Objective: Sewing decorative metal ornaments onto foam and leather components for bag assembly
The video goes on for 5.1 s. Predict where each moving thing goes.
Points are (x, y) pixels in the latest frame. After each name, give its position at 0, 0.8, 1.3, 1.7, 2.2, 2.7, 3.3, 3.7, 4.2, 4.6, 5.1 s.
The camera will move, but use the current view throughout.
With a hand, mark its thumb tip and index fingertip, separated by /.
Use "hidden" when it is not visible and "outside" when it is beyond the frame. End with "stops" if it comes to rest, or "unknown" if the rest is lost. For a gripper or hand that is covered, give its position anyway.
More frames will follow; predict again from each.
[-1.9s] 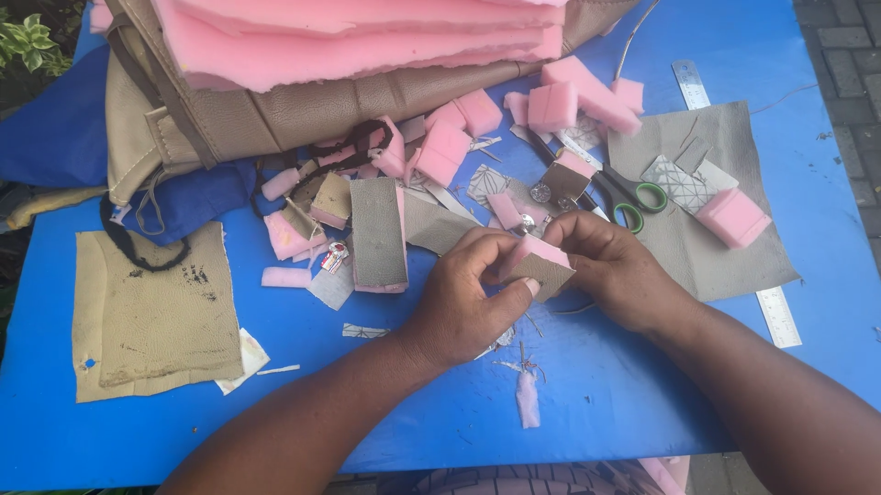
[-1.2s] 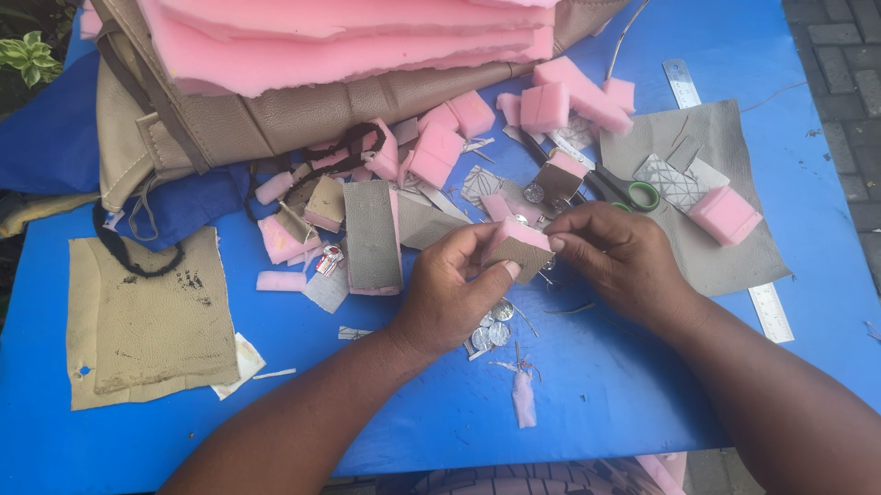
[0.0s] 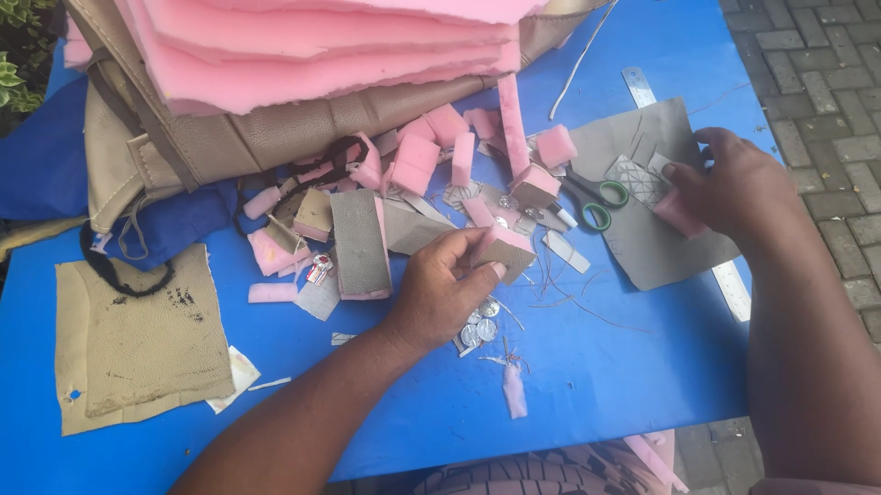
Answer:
leather-faced pink foam square: (504, 254) (503, 255) (505, 256) (473, 236) (416, 206) (464, 229) (478, 236) (480, 237) (481, 238) (535, 311) (472, 241)
steel ruler: (686, 193) (693, 193) (643, 171) (517, 246) (479, 244) (696, 148) (719, 127) (686, 140) (675, 150) (644, 180) (661, 165)
long pink foam wedge: (512, 121) (512, 121) (512, 121) (512, 121) (512, 121) (512, 121) (512, 121) (512, 121) (474, 120) (443, 113) (443, 113)
small pink foam cube: (555, 146) (555, 146) (555, 146) (555, 146) (555, 146) (555, 146) (555, 146) (555, 146) (564, 224) stops
scored pink foam block: (463, 158) (463, 158) (463, 158) (463, 158) (463, 158) (463, 158) (463, 158) (463, 158) (463, 158) (451, 197) (459, 192)
leather-topped foam cube with ornament: (535, 187) (535, 187) (535, 187) (535, 187) (535, 187) (535, 187) (535, 187) (535, 187) (517, 238) (507, 236) (507, 236)
tan leather and foam cube: hidden hidden hidden hidden hidden hidden (561, 62) (566, 65) (515, 100) (492, 107) (492, 107)
left hand: (496, 269)/(497, 234) (496, 270)/(496, 239) (498, 272)/(498, 237) (468, 256)/(475, 224) (417, 226)/(417, 191) (460, 244)/(468, 210) (474, 250)/(481, 219) (474, 250)/(480, 214) (476, 252)/(483, 216) (517, 324)/(534, 291) (460, 258)/(473, 221)
right hand: (674, 167)/(700, 141) (698, 198)/(689, 174) (645, 189)/(646, 142) (536, 287)/(521, 232) (562, 279)/(521, 246) (721, 196)/(698, 155) (744, 172)/(732, 123) (700, 168)/(668, 146) (705, 185)/(683, 165) (694, 214)/(666, 186) (690, 183)/(685, 155)

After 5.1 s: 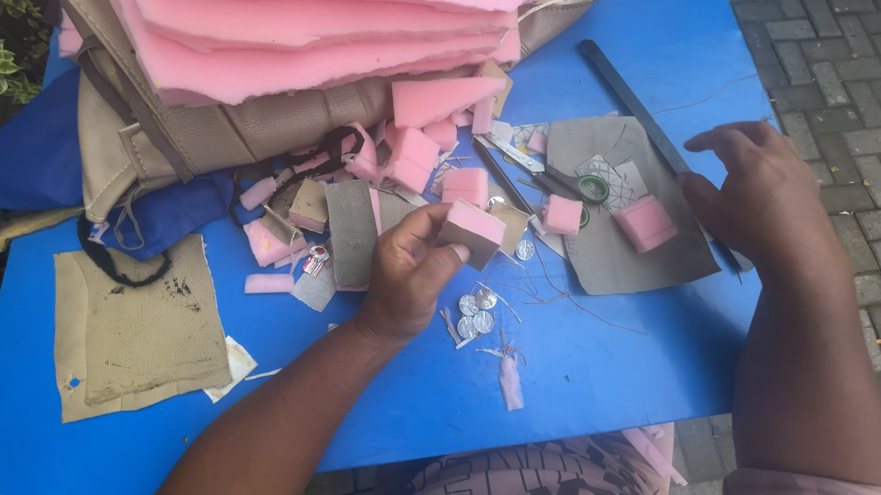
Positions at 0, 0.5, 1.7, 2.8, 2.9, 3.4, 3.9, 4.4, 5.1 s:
leather-faced pink foam square: (472, 234) (456, 227) (505, 252) (494, 238) (493, 240) (488, 243) (472, 236) (466, 251) (475, 252)
leather-topped foam cube with ornament: (509, 227) (495, 199) stops
sewing needle with thread: hidden (496, 252) (515, 223) (518, 246) (517, 248) (511, 254) (511, 241) (502, 258) (498, 268)
left hand: (460, 251)/(473, 214) (446, 244)/(455, 216) (492, 272)/(496, 242) (495, 256)/(499, 231) (496, 257)/(497, 227) (489, 255)/(490, 233) (448, 255)/(455, 212) (460, 248)/(460, 229) (462, 262)/(471, 232)
right hand: (696, 177)/(691, 148) (501, 223)/(486, 166) (561, 238)/(541, 227) (583, 246)/(547, 244) (574, 248)/(543, 245) (548, 258)/(530, 253) (551, 249)/(537, 245) (536, 267)/(523, 260) (512, 281)/(501, 276)

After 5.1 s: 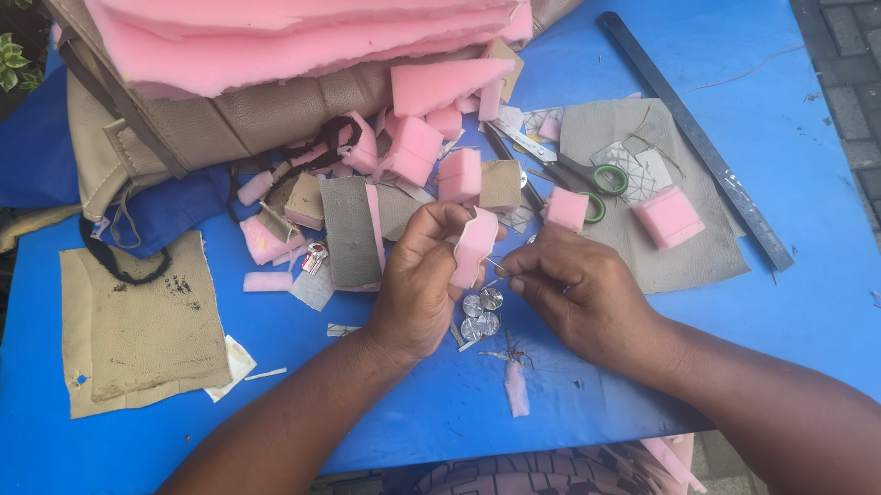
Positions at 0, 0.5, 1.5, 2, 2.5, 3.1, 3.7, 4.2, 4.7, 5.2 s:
leather-faced pink foam square: (472, 247) (503, 273) (534, 317) (488, 249) (479, 239) (484, 246) (450, 203) (453, 211) (464, 222) (474, 227)
sewing needle with thread: (496, 265) hidden hidden hidden (501, 275) (506, 251) (510, 227) (507, 234) (509, 246) (503, 246)
left hand: (459, 258)/(467, 226) (513, 307)/(496, 256) (541, 349)/(531, 307) (472, 261)/(479, 208) (455, 239)/(459, 199) (472, 248)/(467, 227) (430, 203)/(429, 156) (432, 215)/(430, 164) (476, 236)/(453, 165) (453, 225)/(463, 185)
right hand: (512, 279)/(500, 273) (531, 290)/(511, 291) (549, 305)/(538, 298) (528, 261)/(528, 259) (518, 261)/(519, 257) (513, 264)/(506, 270) (553, 230)/(544, 232) (549, 241)/(544, 242) (530, 248)/(523, 249) (518, 241)/(507, 240)

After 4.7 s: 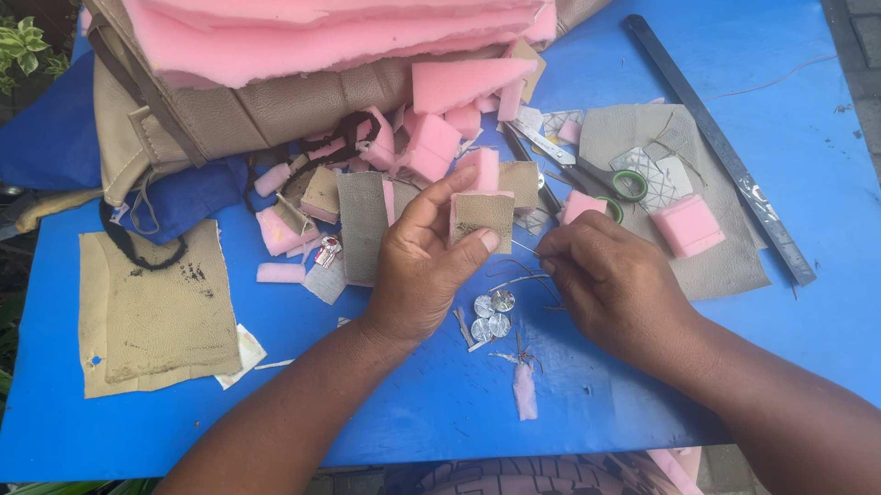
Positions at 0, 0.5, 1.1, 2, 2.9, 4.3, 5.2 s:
leather-faced pink foam square: (482, 221) (492, 229) (477, 229) (456, 222) (507, 266) (493, 253) (494, 253)
sewing needle with thread: (526, 247) (520, 247) (513, 246) (500, 234) hidden hidden (550, 199)
left hand: (494, 236)/(473, 163) (470, 224)/(482, 184) (461, 215)/(475, 184) (446, 211)/(459, 184) (520, 270)/(527, 222) (497, 248)/(517, 210) (489, 237)/(496, 212)
right hand: (547, 250)/(540, 251) (535, 242)/(524, 241) (531, 245)/(511, 235) (521, 239)/(511, 230) (524, 236)/(516, 230) (688, 128)/(674, 137) (569, 220)/(549, 208)

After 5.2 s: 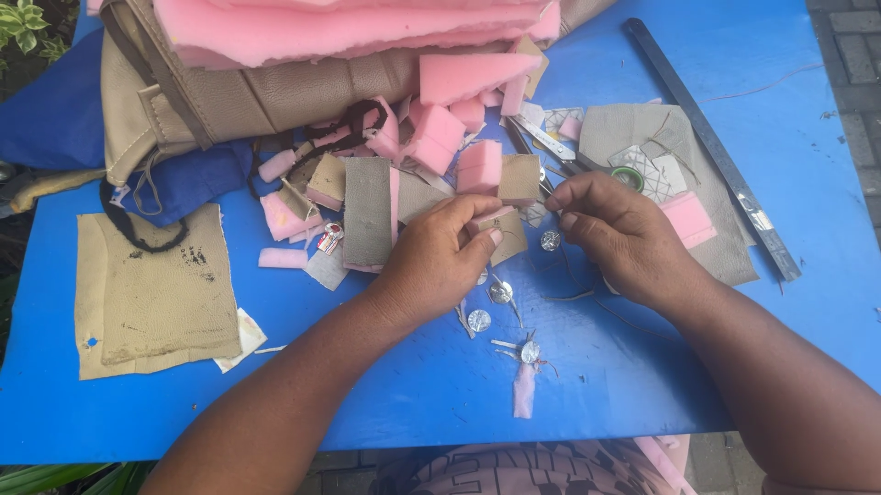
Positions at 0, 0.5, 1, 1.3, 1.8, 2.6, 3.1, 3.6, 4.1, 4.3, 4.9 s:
sewing needle with thread: (551, 193) (533, 204) hidden hidden hidden hidden hidden hidden hidden hidden (554, 173)
round silver ornament button: (479, 320) (479, 320) (479, 320) (481, 318) (494, 244) (506, 231) (503, 222) (522, 251) (522, 249) (522, 248) (492, 224)
left hand: (491, 227)/(497, 204) (462, 233)/(476, 230) (468, 277)/(477, 266) (468, 308)/(479, 299) (489, 255)/(490, 243) (499, 227)/(506, 214) (498, 226)/(511, 202) (518, 256)/(526, 235) (529, 252)/(534, 248) (513, 231)/(524, 230) (489, 215)/(495, 210)
right hand: (568, 213)/(549, 201) (554, 227)/(538, 218) (548, 239)/(536, 228) (555, 233)/(542, 225) (557, 233)/(542, 231) (531, 251)/(519, 236) (538, 245)/(529, 231) (534, 264)/(545, 244) (534, 239)/(523, 235) (571, 210)/(557, 210) (567, 195)/(561, 200)

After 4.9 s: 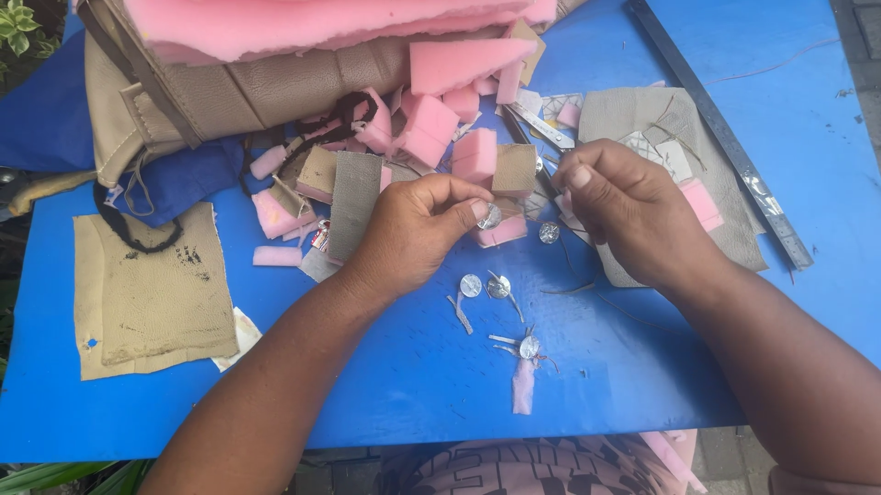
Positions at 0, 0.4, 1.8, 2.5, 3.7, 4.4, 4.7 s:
leather-faced pink foam square: (502, 224) (502, 224) (504, 233) (513, 257) (512, 236) (500, 239) (500, 239)
sewing needle with thread: (551, 162) (536, 236) (563, 190) (560, 192) (563, 200) (565, 188) (562, 187)
round silver ornament button: (489, 216) (496, 238) (506, 213) (514, 238) (499, 231) (490, 238) hidden
left hand: (484, 207)/(491, 201) (482, 216)/(491, 221) (497, 232)/(508, 198) (511, 239)/(515, 227) (494, 262)/(512, 199) (489, 245)/(493, 220) (483, 237)/(486, 228)
right hand: (564, 185)/(558, 190) (538, 238)/(523, 229) (578, 188)/(571, 178) (573, 192)/(566, 184) (571, 196)/(564, 188) (577, 185)/(569, 175) (578, 189)/(567, 180)

